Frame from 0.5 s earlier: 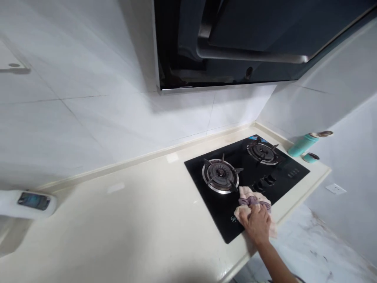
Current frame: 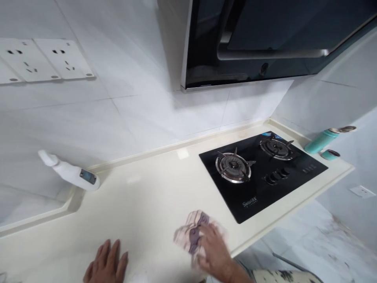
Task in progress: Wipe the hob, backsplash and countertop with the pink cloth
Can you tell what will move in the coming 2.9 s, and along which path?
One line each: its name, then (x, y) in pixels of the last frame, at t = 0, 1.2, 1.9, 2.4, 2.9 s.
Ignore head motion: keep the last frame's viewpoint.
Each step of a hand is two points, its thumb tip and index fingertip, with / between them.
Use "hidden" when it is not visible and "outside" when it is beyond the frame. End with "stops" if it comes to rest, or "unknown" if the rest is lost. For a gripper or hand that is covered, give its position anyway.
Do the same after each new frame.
pink cloth with purple band: (196, 233) (223, 230) (240, 214) (225, 240) (206, 276)
right hand: (202, 252)/(198, 239) (215, 237)/(216, 229) (245, 222)/(241, 215) unknown

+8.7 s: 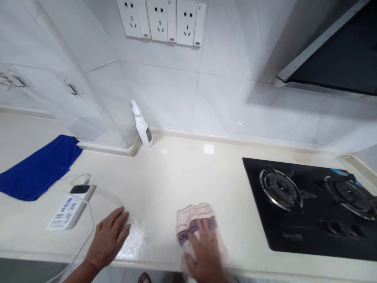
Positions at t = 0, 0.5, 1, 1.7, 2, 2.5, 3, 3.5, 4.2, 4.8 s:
pink cloth with purple band: (198, 228) (219, 234) (215, 159) (161, 161) (118, 199) (117, 222) (153, 240) (146, 244) (159, 224) (123, 231)
left hand: (126, 225)/(127, 214) (126, 227)/(128, 215) (126, 231)/(128, 218) (127, 234)/(127, 215) (121, 235)/(115, 216) (107, 247)/(111, 229) (111, 264)/(117, 243) (108, 247)/(117, 232) (100, 249)/(108, 235) (99, 235)/(98, 217)
right hand: (188, 251)/(189, 231) (215, 262)/(210, 241) (205, 162)/(210, 157) (148, 168)/(152, 159) (106, 222)/(101, 207) (97, 265)/(87, 240) (140, 279)/(135, 252) (127, 279)/(127, 260) (189, 220)/(193, 209) (101, 257)/(102, 231)

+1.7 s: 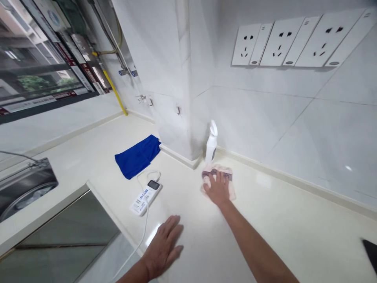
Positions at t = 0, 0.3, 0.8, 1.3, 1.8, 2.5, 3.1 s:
pink cloth with purple band: (218, 179) (175, 202) (171, 226) (194, 268) (186, 266) (209, 259) (175, 241)
left hand: (177, 246)/(182, 228) (174, 245)/(174, 223) (164, 252)/(169, 234) (161, 270)/(170, 253) (162, 249)/(171, 238) (157, 247)/(164, 236) (159, 232)/(163, 215)
right hand: (205, 183)/(210, 174) (165, 222)/(164, 204) (152, 261)/(151, 231) outside/(179, 272) outside/(170, 273) outside/(257, 274) (156, 255)/(162, 229)

